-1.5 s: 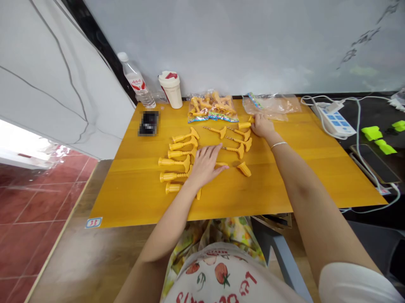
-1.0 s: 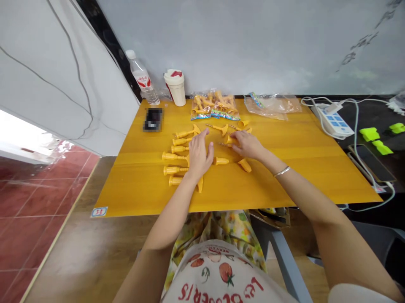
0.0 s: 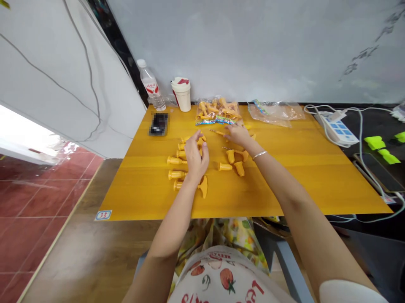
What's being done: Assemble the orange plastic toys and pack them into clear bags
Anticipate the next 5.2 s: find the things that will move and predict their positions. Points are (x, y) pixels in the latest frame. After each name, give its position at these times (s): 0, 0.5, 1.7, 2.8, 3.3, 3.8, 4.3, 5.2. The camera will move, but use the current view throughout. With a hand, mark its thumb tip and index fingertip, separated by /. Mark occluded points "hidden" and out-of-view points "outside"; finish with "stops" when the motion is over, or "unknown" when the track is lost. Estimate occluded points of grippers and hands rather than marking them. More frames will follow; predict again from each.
orange T-handle corkscrew: (221, 133) (250, 119) (242, 139) (234, 145) (229, 139) (231, 146) (231, 147) (225, 132)
orange plastic sleeve: (230, 157) (230, 157) (213, 141) (216, 145) (214, 145) (214, 148) (216, 150) (214, 133)
left hand: (205, 143)/(201, 132) (218, 150)/(220, 140) (211, 144)/(214, 138) (223, 147)/(224, 144) (220, 146)/(220, 141) (219, 148)/(221, 144) (221, 150)/(222, 147) (221, 135)/(219, 133)
right hand: (227, 134)/(227, 131) (249, 122)/(246, 117) (239, 140)/(235, 138) (239, 139)/(231, 136) (234, 140)/(230, 157) (233, 139)/(229, 156) (232, 142)/(233, 156) (237, 153)/(238, 151)

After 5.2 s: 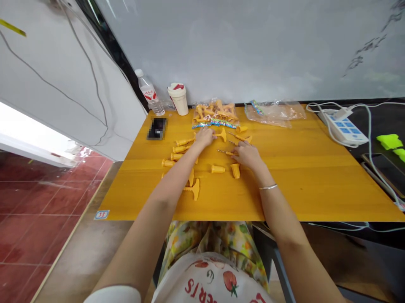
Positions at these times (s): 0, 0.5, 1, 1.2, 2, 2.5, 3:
orange T-handle corkscrew: (232, 154) (228, 149) (223, 144) (220, 144) (217, 152) (222, 156) (220, 153)
orange plastic sleeve: (218, 169) (219, 170) (202, 147) (201, 148) (202, 153) stops
left hand: (216, 138)/(215, 135) (217, 173)/(218, 165) (199, 152)/(202, 147) (199, 153)/(202, 148) (211, 157)/(211, 150) stops
right hand: (231, 155)/(233, 153) (231, 144)/(229, 140) (226, 145)/(223, 144) (225, 146)/(222, 144) (217, 154)/(214, 152) (224, 139)/(216, 146) (225, 142)/(213, 150)

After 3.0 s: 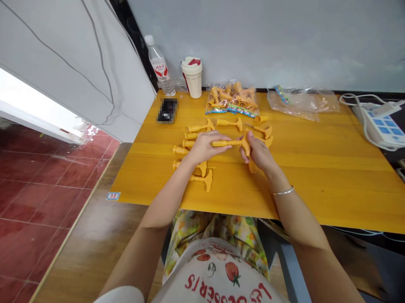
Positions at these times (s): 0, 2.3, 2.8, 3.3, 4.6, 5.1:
orange T-handle corkscrew: (243, 145) (238, 136) stops
orange T-handle corkscrew: (266, 141) (266, 141) (261, 145) hidden (266, 137) (250, 144)
orange plastic sleeve: (220, 144) (223, 130) stops
orange plastic sleeve: (252, 167) (252, 167) (225, 144) (212, 137) (217, 133) (225, 150)
left hand: (231, 146)/(231, 142) (258, 158)/(252, 151) (224, 149)/(227, 137) (210, 143)/(214, 138) (224, 133)/(213, 130) (237, 154)/(232, 148)

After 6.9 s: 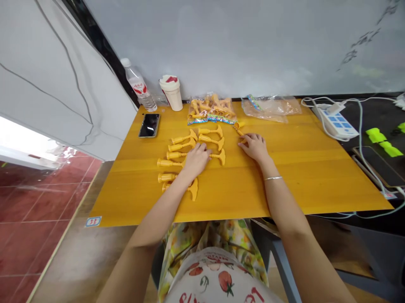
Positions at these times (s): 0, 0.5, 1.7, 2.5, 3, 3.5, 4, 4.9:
orange T-handle corkscrew: (246, 136) (291, 123) (219, 152) (211, 149) (209, 149) (208, 155) (209, 150) (220, 165)
orange plastic sleeve: (239, 125) (239, 125) (198, 156) (194, 160) (191, 159) (192, 160) (190, 161) (208, 163)
left hand: (208, 159)/(209, 154) (249, 124)/(247, 119) (195, 147)/(194, 152) (206, 159)/(206, 154) (203, 158)/(204, 152) (202, 160)/(203, 154) (202, 161)/(203, 155) (212, 168)/(212, 156)
right hand: (239, 144)/(240, 138) (291, 127)/(275, 122) (237, 137)/(232, 148) (220, 140)/(214, 139) (220, 141)/(219, 157) (215, 145)/(218, 167) (211, 155)/(217, 164) (242, 131)/(232, 139)

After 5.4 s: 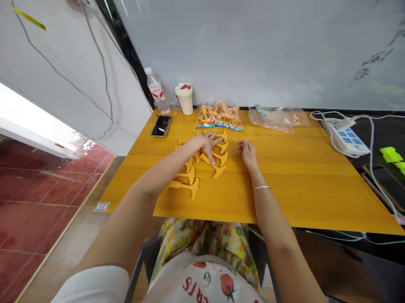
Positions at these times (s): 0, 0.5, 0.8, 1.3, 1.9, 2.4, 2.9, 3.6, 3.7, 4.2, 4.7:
orange T-handle corkscrew: (223, 136) (226, 139) (226, 139) (252, 135) (259, 135) (265, 136) stops
orange T-handle corkscrew: (222, 147) (225, 150) (225, 150) (255, 145) (263, 146) (268, 146) stops
orange T-handle corkscrew: (222, 158) (222, 160) (222, 161) hidden hidden (271, 156) stops
orange T-handle corkscrew: (218, 170) (220, 173) (220, 172) (246, 170) (275, 168) stops
orange plastic sleeve: hidden hidden hidden (240, 135) (253, 135) stops
orange plastic sleeve: (206, 159) (207, 162) hidden hidden hidden (259, 158) stops
clear bag with colorful header: (270, 119) (270, 119) (270, 119) (270, 119) (270, 119) (270, 119) (270, 119) (282, 117) (284, 117) (291, 118) (211, 113)
left hand: (214, 166)/(223, 138) (215, 170)/(224, 145) (212, 170)/(224, 145) (250, 165)/(253, 142) (228, 147)/(227, 123) (158, 163)/(158, 158) (151, 167)/(148, 158) (154, 164)/(155, 157) (154, 165)/(155, 157) (155, 164)/(156, 157) (145, 165)/(150, 154)
right hand: (246, 138)/(237, 145) (250, 136)/(240, 142) (252, 135)/(242, 142) (274, 136)/(265, 132) (269, 137)/(265, 133) (197, 162)/(204, 151) (250, 124)/(253, 119) (267, 118)/(267, 119) (266, 115)/(267, 115) (279, 126)/(277, 124) (211, 146)/(208, 136)

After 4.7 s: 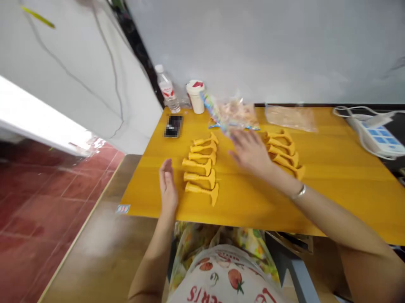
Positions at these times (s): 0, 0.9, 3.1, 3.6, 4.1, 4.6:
clear bag with colorful header: (229, 115) (142, 196) (176, 211) (182, 209) (184, 201) (197, 202)
assembled orange corkscrew toy: (202, 190) (207, 190) hidden (177, 217) (179, 212) (190, 210)
assembled orange corkscrew toy: (199, 178) (199, 178) (199, 178) (199, 178) (202, 182) (211, 193)
left hand: (164, 174)/(166, 160) (166, 187)/(149, 168) (195, 206)/(200, 199) (178, 183)/(182, 185) (176, 183)/(179, 184) (186, 180)/(188, 182)
right hand: (230, 151)/(227, 140) (215, 208)/(210, 197) unknown

